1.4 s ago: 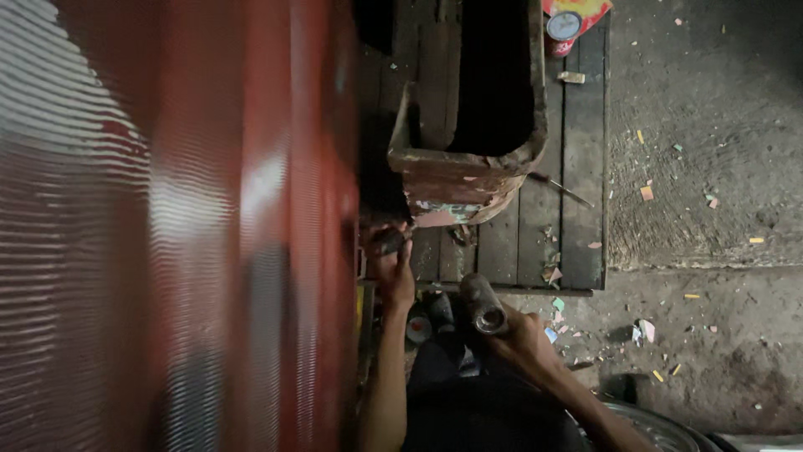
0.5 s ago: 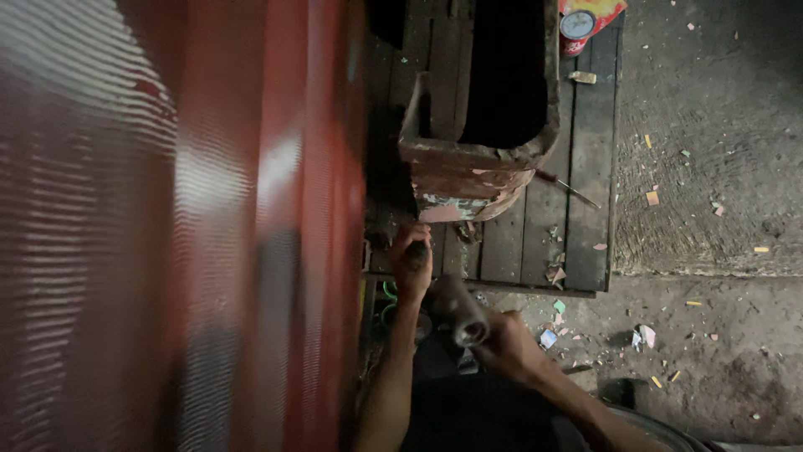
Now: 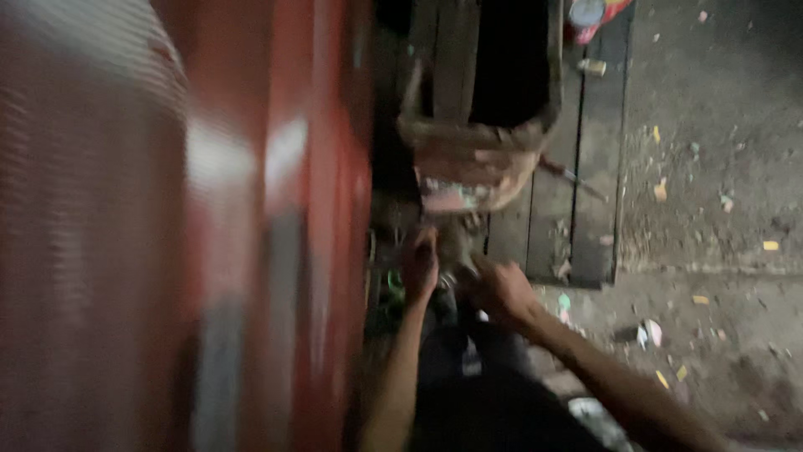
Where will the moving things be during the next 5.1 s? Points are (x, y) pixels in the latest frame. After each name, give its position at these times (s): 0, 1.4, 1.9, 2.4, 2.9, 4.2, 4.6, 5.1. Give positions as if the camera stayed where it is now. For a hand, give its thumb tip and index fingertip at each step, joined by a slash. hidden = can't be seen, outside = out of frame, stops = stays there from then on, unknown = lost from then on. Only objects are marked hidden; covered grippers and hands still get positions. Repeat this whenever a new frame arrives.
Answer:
metal-headed hammer: (457, 255) (441, 313) (470, 286) (474, 287) (457, 293) (476, 288) (391, 347) (459, 274)
dark-handled scraper: (423, 252) (423, 235) (413, 237) (405, 239) (409, 228) (406, 231) (411, 233) (414, 240)
left hand: (431, 222)/(434, 224) (431, 211)/(433, 214) (429, 226)/(430, 226) (424, 237)/(411, 219) (429, 225)/(415, 225) (422, 217)/(405, 226) (427, 220)/(410, 220) (398, 225)/(383, 214)
right hand: (474, 306)/(471, 290) (462, 329)/(455, 315) (480, 302)/(488, 290) (480, 313)/(480, 292) (470, 315)/(465, 300) (487, 318)/(479, 293) (446, 350)/(418, 315) (474, 317)/(475, 272)

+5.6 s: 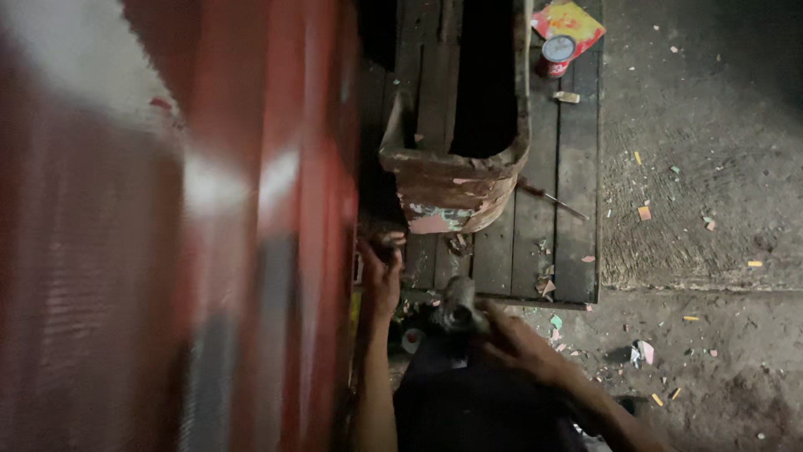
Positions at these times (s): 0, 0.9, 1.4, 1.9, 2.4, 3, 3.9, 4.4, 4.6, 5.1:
metal-headed hammer: (459, 305) (473, 289) (461, 288) (444, 291) (400, 262) (428, 285) (392, 312) (445, 281) (448, 286) (455, 291)
dark-handled scraper: (384, 249) (381, 238) (394, 244) (392, 246) (393, 245) (393, 243) (400, 251) (409, 260) (399, 249) (395, 249)
left hand: (398, 245)/(395, 232) (393, 237)/(376, 228) (408, 241)/(396, 232) (406, 239)/(396, 230) (420, 236)/(409, 225) (410, 241)/(398, 232) (411, 242)/(382, 239) (425, 249)/(419, 238) (416, 248)/(403, 236) (411, 244)/(394, 239)
right hand: (482, 346)/(476, 294) (495, 329)/(489, 291) (486, 330)/(487, 279) (465, 327)/(456, 287) (413, 312)/(402, 281) (444, 325)/(443, 286) (439, 347)/(416, 318) (457, 318)/(460, 281) (462, 324)/(465, 291) (472, 333)/(473, 293)

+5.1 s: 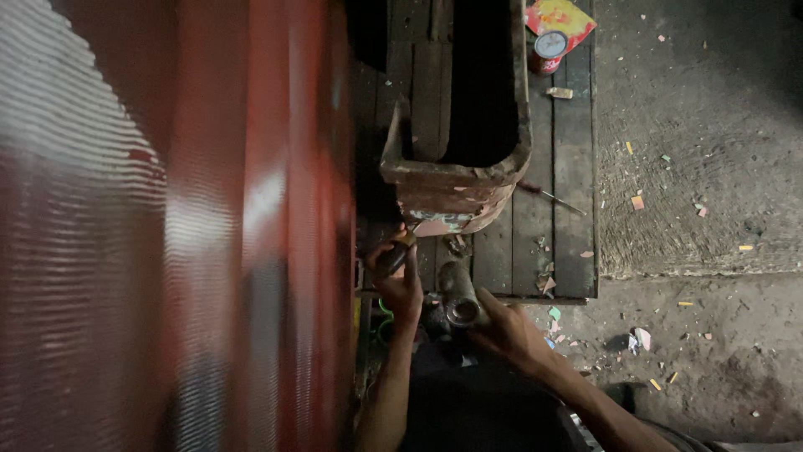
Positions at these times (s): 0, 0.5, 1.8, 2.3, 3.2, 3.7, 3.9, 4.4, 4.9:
metal-headed hammer: (458, 295) (397, 367) (425, 310) (427, 432) (480, 329) (472, 324) (454, 322) (438, 279) (466, 297)
dark-handled scraper: (395, 255) (417, 262) (427, 256) (423, 255) (396, 257) (400, 255) stops
left hand: (412, 249)/(394, 245) (434, 258)/(423, 248) (443, 240)/(434, 226) (439, 242)/(427, 236) (417, 251)/(395, 246) (422, 249)/(402, 245) (425, 245)/(405, 240) (428, 252)/(412, 244) (423, 246)/(406, 243)
right hand: (477, 336)/(476, 296) (443, 391)/(416, 349) (449, 346)/(435, 309) (454, 443)/(448, 416) (494, 370)/(483, 327) (487, 366)/(474, 322) (469, 361)/(458, 328) (447, 312)/(441, 288) (482, 337)/(473, 303)

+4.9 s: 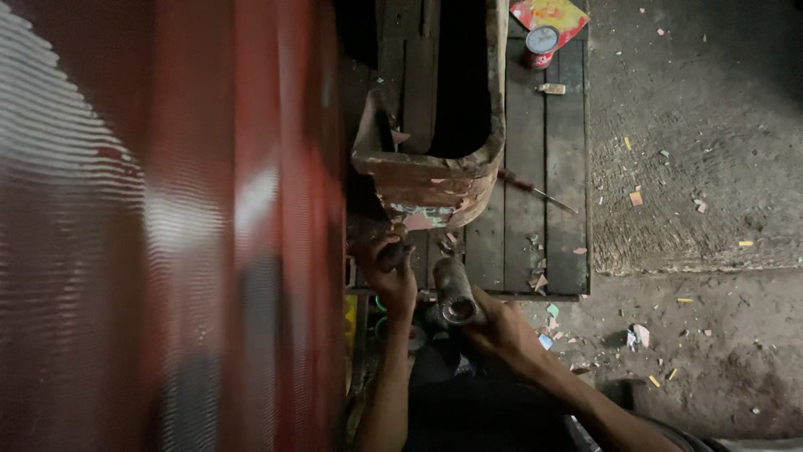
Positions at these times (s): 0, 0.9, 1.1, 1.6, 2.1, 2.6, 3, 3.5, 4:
metal-headed hammer: (454, 291) (418, 295) (410, 322) (410, 346) (407, 347) (400, 348) (423, 282) (416, 315) (431, 380)
dark-handled scraper: (391, 254) (396, 249) (402, 245) (389, 248) (397, 249) (394, 248) (403, 248) (397, 253) (409, 251)
left hand: (412, 241)/(394, 238) (405, 245)/(402, 238) (410, 239)/(401, 232) (410, 238)/(394, 235) (415, 243)/(401, 237) (413, 241)/(396, 233) (424, 242)/(409, 233) (408, 239)/(398, 228) (427, 241)/(413, 235)
right hand: (469, 330)/(461, 298) (428, 322)/(428, 292) (432, 362)/(419, 315) (433, 380)/(422, 348) (441, 376)/(427, 346) (433, 379)/(414, 345) (433, 322)/(436, 283) (442, 348)/(423, 305) (450, 379)/(435, 357)

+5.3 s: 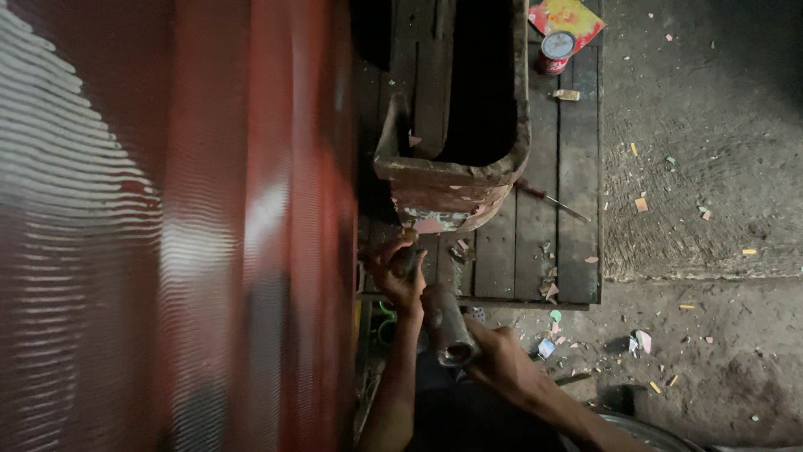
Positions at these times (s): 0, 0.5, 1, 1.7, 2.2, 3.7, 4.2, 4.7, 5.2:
metal-headed hammer: (448, 326) (416, 302) (444, 323) (444, 316) (434, 321) (418, 330) (451, 294) (457, 311) (440, 343)
dark-handled scraper: (404, 257) (410, 252) (405, 261) (404, 257) (412, 260) (404, 254) (404, 253) (404, 252) (425, 257)
right hand: (461, 360)/(456, 333) (448, 344)/(450, 331) (462, 357)/(452, 325) (459, 353)/(447, 316) (450, 354)/(435, 322) (451, 370)/(437, 340) (463, 322)/(465, 296) (470, 347)/(463, 313) (465, 381)/(459, 358)

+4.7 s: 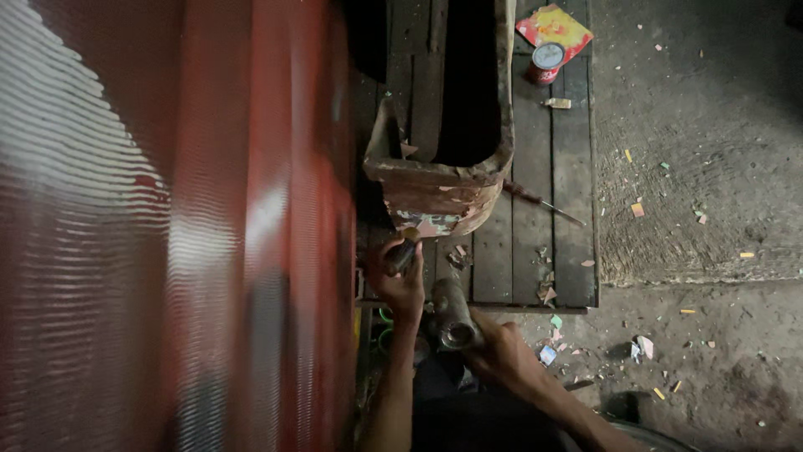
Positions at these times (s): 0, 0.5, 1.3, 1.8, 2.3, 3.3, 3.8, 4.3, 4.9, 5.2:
metal-headed hammer: (454, 314) (438, 345) (450, 320) (455, 327) (445, 335) (450, 339) (447, 339) (452, 343) (448, 355) (439, 327)
dark-handled scraper: (401, 254) (422, 259) (412, 256) (417, 257) (423, 260) (418, 260) (430, 261) stops
left hand: (420, 244)/(401, 240) (419, 246)/(411, 243) (427, 247)/(410, 240) (433, 247)/(417, 239) (437, 246)/(425, 240) (436, 247)/(425, 240) (444, 249)/(434, 245) (441, 254)/(430, 247) (442, 252)/(431, 245) (431, 251)/(426, 246)
right hand: (468, 350)/(460, 316) (462, 384)/(457, 360) (466, 352)/(455, 322) (472, 363)/(465, 333) (465, 369)/(457, 342) (470, 372)/(459, 339) (466, 369)/(457, 345) (466, 371)/(458, 346) (466, 384)/(464, 361) (464, 359)/(464, 358)

